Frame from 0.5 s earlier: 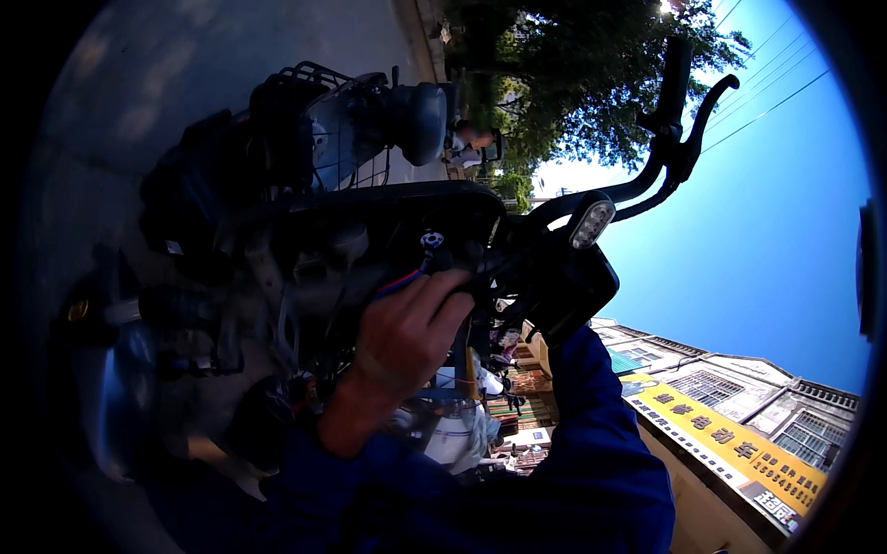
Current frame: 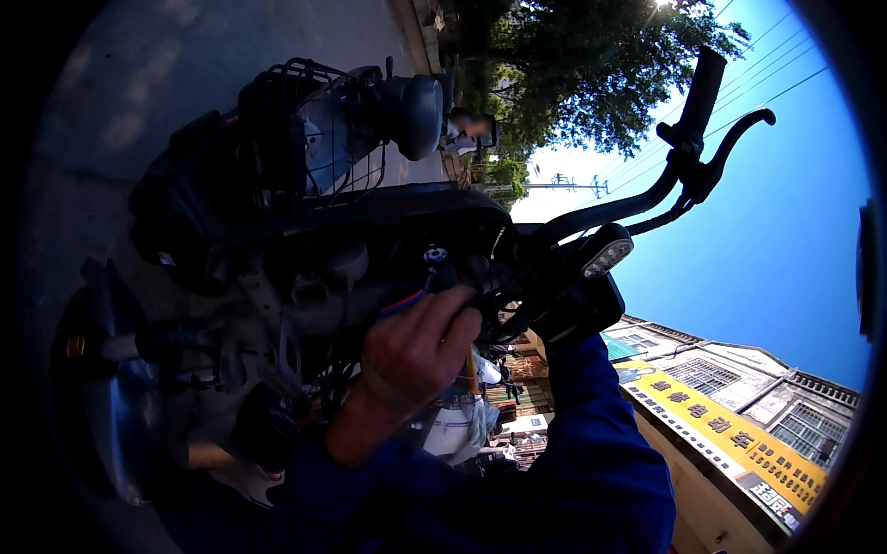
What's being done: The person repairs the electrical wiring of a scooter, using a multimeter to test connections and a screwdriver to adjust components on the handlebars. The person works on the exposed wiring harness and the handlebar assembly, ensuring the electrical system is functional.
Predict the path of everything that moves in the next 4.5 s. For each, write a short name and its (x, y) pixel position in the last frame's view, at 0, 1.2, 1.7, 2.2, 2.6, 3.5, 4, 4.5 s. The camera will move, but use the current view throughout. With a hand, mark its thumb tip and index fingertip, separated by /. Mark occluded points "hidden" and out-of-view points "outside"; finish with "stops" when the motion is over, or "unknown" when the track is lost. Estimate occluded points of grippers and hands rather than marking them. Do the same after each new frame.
black scooter handlebar assembly with headlight housing: (571, 291) (584, 288) (573, 288) (542, 245) (511, 221) (545, 220) (502, 201) (476, 186)
left hand: (458, 322)/(469, 311) (508, 286)/(501, 272) (511, 282)/(500, 264) (511, 262)/(492, 253) (502, 255)/(476, 249) (525, 304)/(528, 276) (541, 330)/(524, 289) (531, 318)/(532, 309)
right hand: (558, 258)/(542, 255) (557, 248)/(544, 248) (552, 253)/(539, 255) (539, 229)/(525, 231) (537, 232)/(525, 234) (549, 247)/(535, 245) (550, 253)/(532, 247) (538, 248)/(523, 247)

